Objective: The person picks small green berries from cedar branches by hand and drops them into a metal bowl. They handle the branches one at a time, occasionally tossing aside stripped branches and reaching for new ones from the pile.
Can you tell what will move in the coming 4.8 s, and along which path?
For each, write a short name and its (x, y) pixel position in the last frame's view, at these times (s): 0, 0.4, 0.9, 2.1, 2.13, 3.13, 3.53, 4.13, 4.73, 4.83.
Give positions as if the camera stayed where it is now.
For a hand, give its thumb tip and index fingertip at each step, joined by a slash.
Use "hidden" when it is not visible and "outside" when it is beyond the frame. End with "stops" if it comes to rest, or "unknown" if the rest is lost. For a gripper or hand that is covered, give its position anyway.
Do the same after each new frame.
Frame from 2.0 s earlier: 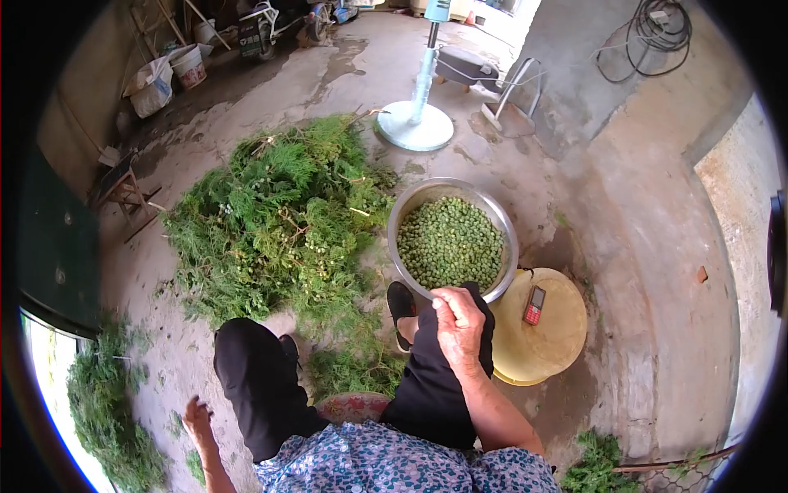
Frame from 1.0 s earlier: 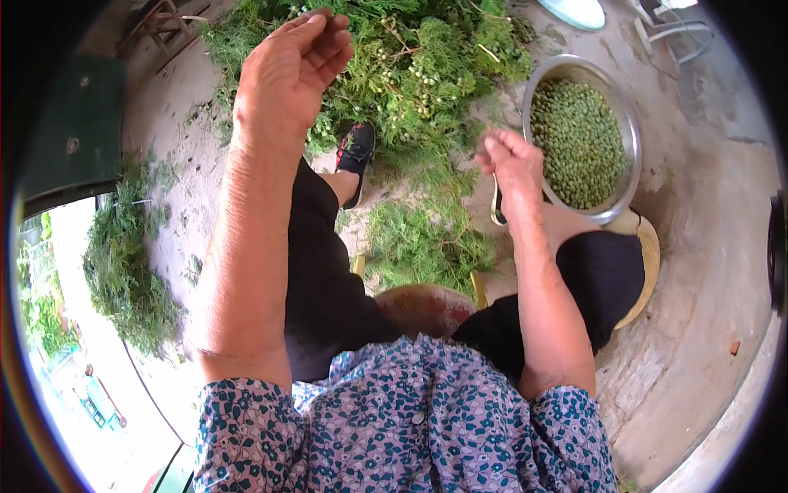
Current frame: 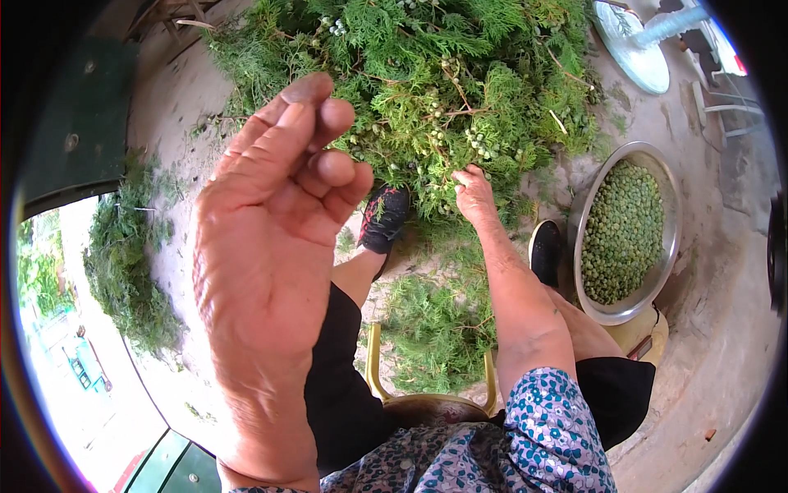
small cedar sprig with green berries: (475, 148) (476, 147) (473, 147) (591, 176) (605, 179) (689, 247) (692, 219) (690, 242) (705, 284) (704, 278)
left hand: (284, 108)/(315, 86) (311, 110)/(346, 89) (352, 126)/(374, 102) (557, 195)/(558, 198) (564, 197)/(564, 201) (626, 235)/(622, 233) (625, 208)/(620, 205) (638, 239)/(636, 243) (642, 248)/(635, 249) (640, 251)/(635, 254)
right hand: (460, 187)/(454, 176) (472, 169)/(472, 163) (479, 154)/(474, 156) (557, 219)/(540, 208) (563, 224)/(550, 210) (694, 217)/(694, 202) (694, 235)/(689, 216) (645, 223)/(638, 210) (663, 245)/(657, 212) (668, 236)/(667, 217)

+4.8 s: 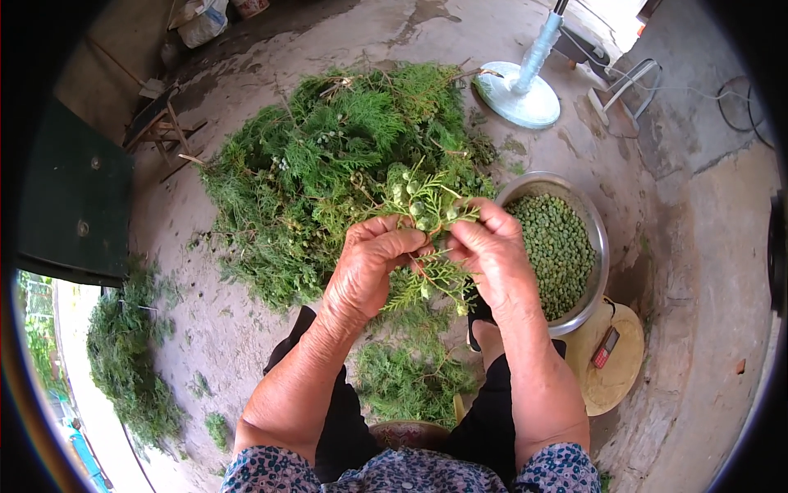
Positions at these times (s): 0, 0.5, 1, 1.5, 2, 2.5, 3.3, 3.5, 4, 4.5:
small cedar sprig with green berries: (428, 217) (426, 218) (424, 212) (423, 213) (441, 217) (456, 217) (456, 221) (447, 212) (456, 220) (418, 192)
left hand: (416, 232)/(419, 236) (411, 231)/(411, 234) (417, 236)/(421, 242) (423, 240)/(428, 243) (437, 241)/(438, 241) (451, 249)/(451, 249) (448, 254)/(449, 253) (448, 249)/(448, 248) (452, 253)/(453, 241) (425, 218)/(428, 217)
right hand: (458, 218)/(456, 209) (444, 225)/(441, 221) (507, 195)/(501, 194) (460, 222)/(461, 212) (595, 224)/(600, 214) (599, 215)/(598, 207) (462, 245)/(457, 245) (475, 243)/(468, 237) (458, 243)/(456, 230) (518, 224)/(510, 218)

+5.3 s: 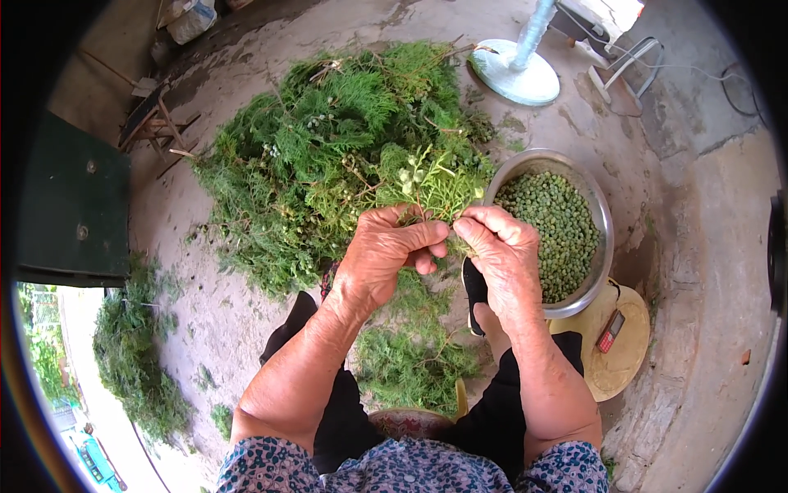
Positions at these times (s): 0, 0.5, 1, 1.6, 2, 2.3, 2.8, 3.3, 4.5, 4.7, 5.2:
small cedar sprig with green berries: (436, 195) (425, 193) (429, 195) (424, 188) (445, 191) (454, 206) (465, 227) (463, 236) (468, 244) (468, 237) (475, 242)
left hand: (446, 224)/(443, 226) (438, 226)/(435, 232) (441, 231)/(439, 236) (432, 218)/(432, 224) (442, 227)/(446, 232) (450, 235)/(450, 241) (455, 251)/(441, 250) (444, 255)/(436, 250) (456, 256)/(451, 261) (459, 252)/(453, 265) (470, 251)/(464, 263)
right hand: (462, 222)/(461, 218) (516, 198)/(507, 195) (509, 193)/(498, 203) (482, 216)/(478, 219) (579, 212)/(581, 197) (595, 220)/(599, 206) (479, 225)/(486, 206) (542, 193)/(532, 194) (521, 209)/(519, 195) (579, 210)/(575, 192) (570, 215)/(570, 202)

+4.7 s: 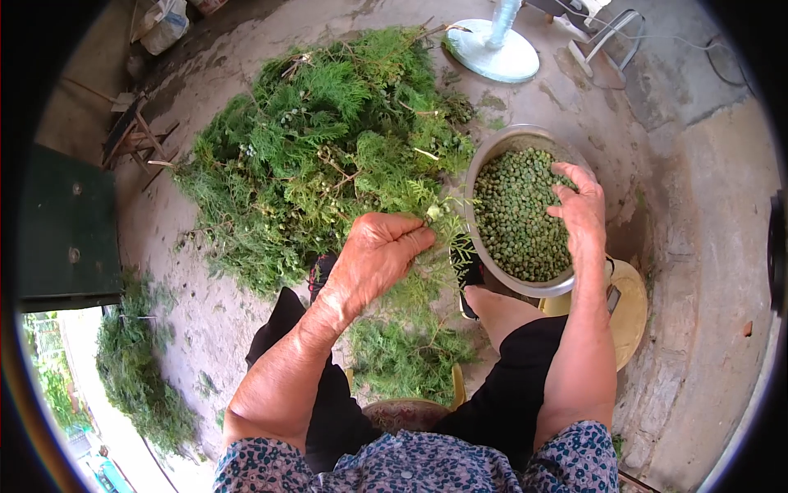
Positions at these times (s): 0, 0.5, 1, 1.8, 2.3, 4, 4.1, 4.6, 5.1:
small cedar sprig with green berries: (443, 219) (451, 224) (453, 236) (437, 203) (420, 303) hidden hidden hidden hidden
left hand: (434, 236)/(430, 250) (445, 235)/(442, 247) (450, 247)/(449, 253) (423, 229)/(432, 224) (400, 331)/(408, 316) unknown
right hand: (563, 184)/(558, 166) (552, 189)/(551, 176) (458, 231)/(456, 208) (587, 213)/(589, 203) (530, 218)/(525, 205) (440, 308)/(437, 298) (425, 308)/(423, 297) (391, 282)/(390, 258) (360, 192)/(361, 172)

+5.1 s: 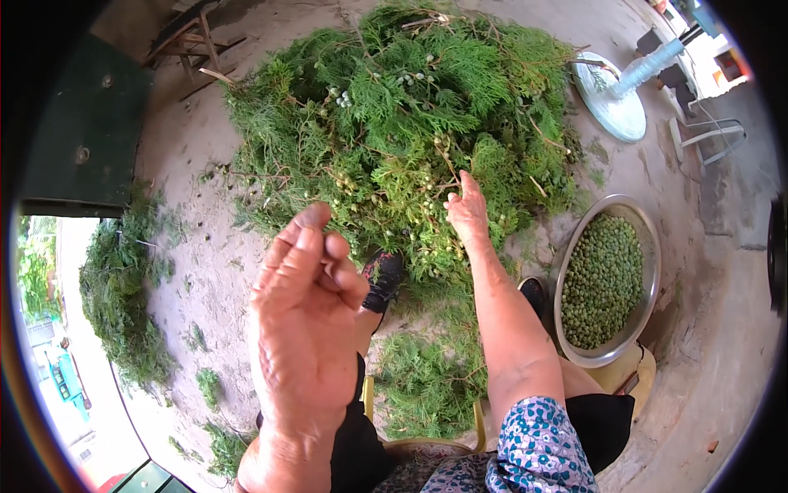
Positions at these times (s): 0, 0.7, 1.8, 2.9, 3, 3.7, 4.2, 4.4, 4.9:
long-stemmed cedar branch with berries: (448, 165) (416, 211) (431, 171) (574, 257) (573, 259) (579, 261) (590, 266) (597, 268) (579, 242)
left hand: (303, 227)/(319, 210) (299, 222)/(311, 202) (482, 183)/(495, 182) (572, 324)/(578, 305) (568, 326)/(575, 311) (558, 296)/(556, 295) (561, 301)/(560, 302) (562, 300)/(559, 299) (558, 288)/(553, 274)
right hand: (456, 196)/(463, 174) (494, 231)/(493, 244) (516, 348)/(509, 330) (588, 301)/(588, 282) (582, 304)/(582, 283) (635, 288)/(631, 272) (570, 300)/(575, 274) (591, 312)/(600, 289) (631, 306)/(631, 283)

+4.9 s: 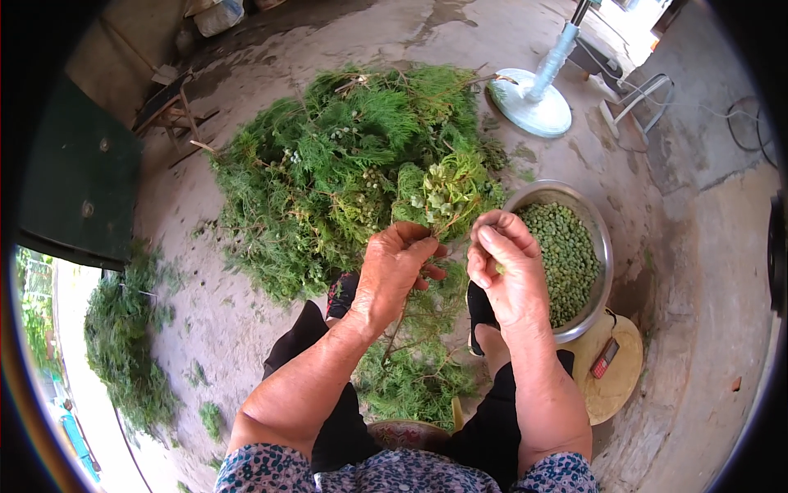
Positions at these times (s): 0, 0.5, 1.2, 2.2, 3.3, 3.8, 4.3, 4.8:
long-stemmed cedar branch with berries: (443, 207) (452, 210) (450, 206) (464, 205) (480, 213) (472, 206) (471, 204) (441, 188)
left hand: (434, 242)/(434, 237) (438, 236)/(441, 241) (432, 234)/(438, 239) (441, 237)/(446, 241) (457, 250)/(457, 249) (453, 251)/(453, 248) (455, 238)/(459, 248) (433, 223)/(441, 232)
right hand: (485, 231)/(483, 217) (475, 222)/(472, 212) (550, 208)/(533, 212) (583, 241)/(584, 229) (553, 221)/(549, 214) (474, 241)/(489, 223) (504, 223)/(502, 219) (478, 240)/(477, 241)

